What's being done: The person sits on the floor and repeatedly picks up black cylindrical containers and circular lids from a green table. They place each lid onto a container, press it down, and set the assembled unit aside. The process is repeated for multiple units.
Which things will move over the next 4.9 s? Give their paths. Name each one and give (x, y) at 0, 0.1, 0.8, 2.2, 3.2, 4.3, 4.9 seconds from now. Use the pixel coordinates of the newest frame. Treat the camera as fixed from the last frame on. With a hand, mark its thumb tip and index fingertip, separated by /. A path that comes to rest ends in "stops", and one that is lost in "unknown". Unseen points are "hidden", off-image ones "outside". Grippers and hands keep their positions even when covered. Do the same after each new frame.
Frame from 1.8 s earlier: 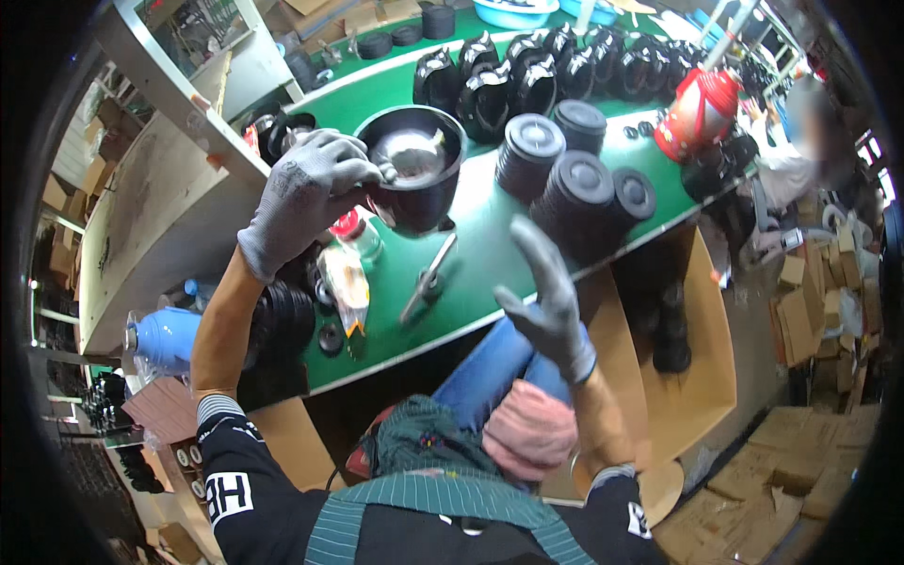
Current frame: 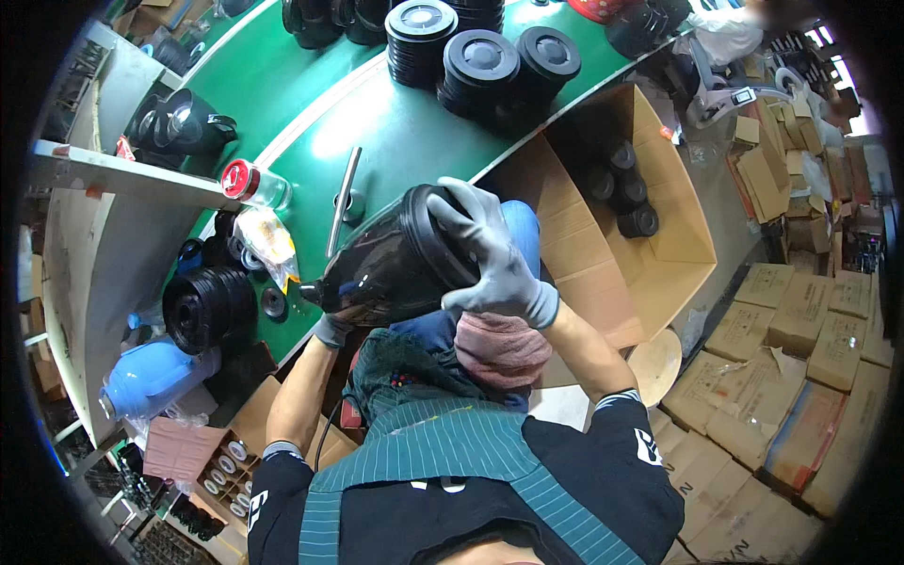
black thermos jug: (384, 263) (384, 266) (400, 284) (419, 285) (413, 305) (426, 309) (499, 303)
round black lid: (446, 237) (449, 246) (483, 256) (505, 265) (505, 289) (506, 312) (524, 280)
left hand: (365, 274)/(382, 252) (363, 278)/(383, 257) (349, 280)/(345, 253) (361, 282)/(355, 247) (356, 301)/(357, 267) (381, 305)/(385, 279) (421, 298)/(438, 261)
right hand: (429, 308)/(424, 192) (436, 325)/(430, 211) (501, 287)/(480, 208) (497, 271)/(499, 220) (500, 290)/(485, 246) (491, 360)/(508, 256) (522, 310)/(530, 249)

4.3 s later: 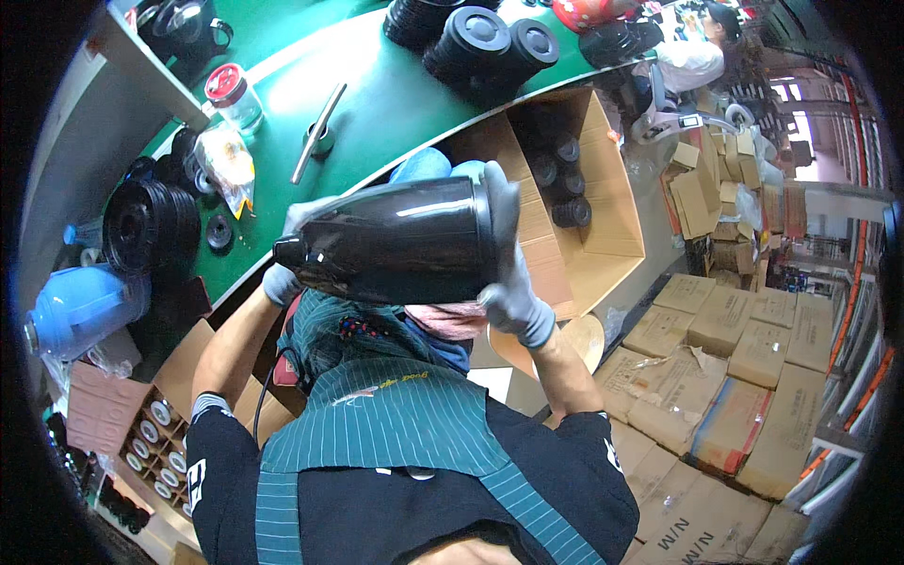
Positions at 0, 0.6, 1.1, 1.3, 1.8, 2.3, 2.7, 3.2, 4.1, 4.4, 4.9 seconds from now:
black thermos jug: (390, 243) (457, 251) (406, 310) stops
round black lid: (487, 233) (488, 225) (428, 283) stops
metal T-handle wrench: (319, 136) (319, 136) (450, 176) (467, 207) (449, 239) (461, 254) (482, 236) (463, 239) (433, 245) (440, 268) (450, 278)
left hand: (348, 230)/(354, 207) (379, 237)/(406, 199) (432, 186)/(439, 156) (462, 229)/(475, 180) (473, 214)/(473, 146) (499, 199)/(516, 194) (536, 205)/(546, 199) (445, 262)/(417, 259) (444, 275)/(401, 264) (416, 289)/(405, 255) (401, 285)/(427, 239)
right hand: (480, 268)/(499, 178) (489, 247)/(498, 195) (555, 207)/(510, 174) (528, 176)/(495, 157) (500, 212)/(479, 199) (475, 352)/(491, 338) (474, 275)/(443, 288) (517, 159)/(450, 134) (466, 170)/(475, 195) (474, 246)/(476, 264) (521, 317)/(497, 345)

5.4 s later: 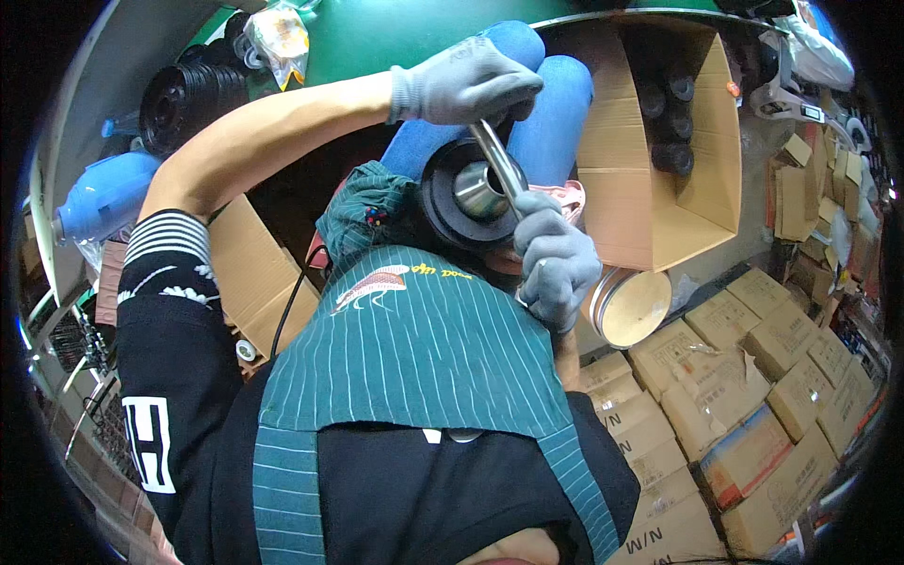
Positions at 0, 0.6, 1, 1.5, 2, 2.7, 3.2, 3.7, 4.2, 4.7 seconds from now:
black thermos jug: (449, 226) (449, 226) (499, 168) outside outside stops
round black lid: (469, 195) (469, 195) (538, 144) outside hidden hidden hidden hidden hidden hidden
metal T-handle wrench: (493, 172) (485, 40) (368, 13) stops
black thermos jug: outside outside outside outside outside outside (466, 10) (408, 92) (363, 105) (395, 87)
left hand: (533, 84)/(517, 106) (445, 21)/(443, 37) (365, 32)/(349, 42) (398, 29)/outside unknown
right hand: (528, 276)/(539, 283) (503, 227)/(580, 157) (498, 205)/(568, 147) (546, 43)/(499, 30) (526, 58)/(479, 57) (472, 10)/outside (482, 98)/(509, 72) (479, 147)/(489, 126) outside outside

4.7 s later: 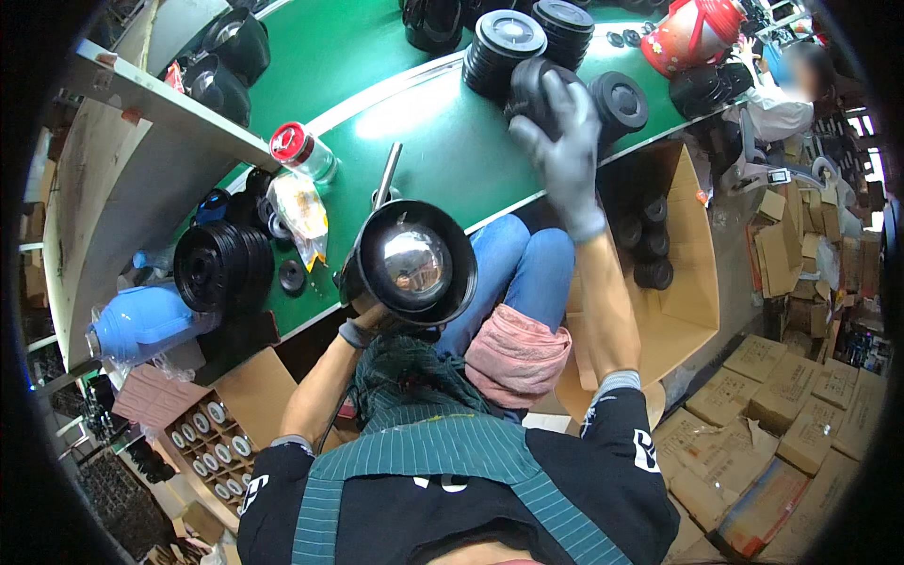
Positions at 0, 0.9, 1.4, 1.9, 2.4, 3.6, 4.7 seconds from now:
metal T-handle wrench: (387, 181) (387, 181) (387, 181) (387, 181) (387, 181) (531, 279) (508, 336)
black thermos jug: (410, 264) (452, 304) (458, 332) (447, 328) (480, 334) hidden (478, 376)
round black lid: (537, 93) (538, 314) (546, 339) (543, 346) (572, 342) hidden (493, 359)
left hand: (413, 288)/(422, 261) (401, 279)/(408, 253) (409, 312)/(419, 280) (401, 294)/(402, 262) (440, 319)/(449, 281) (552, 398)/(586, 327) (541, 272)/(533, 299)
right hand: (507, 137)/(541, 85) (541, 331)/(539, 283) (540, 325)/(542, 289) (554, 351)/(552, 267) (592, 318)/(566, 281) (536, 262)/(511, 236) (531, 436)/(522, 419)

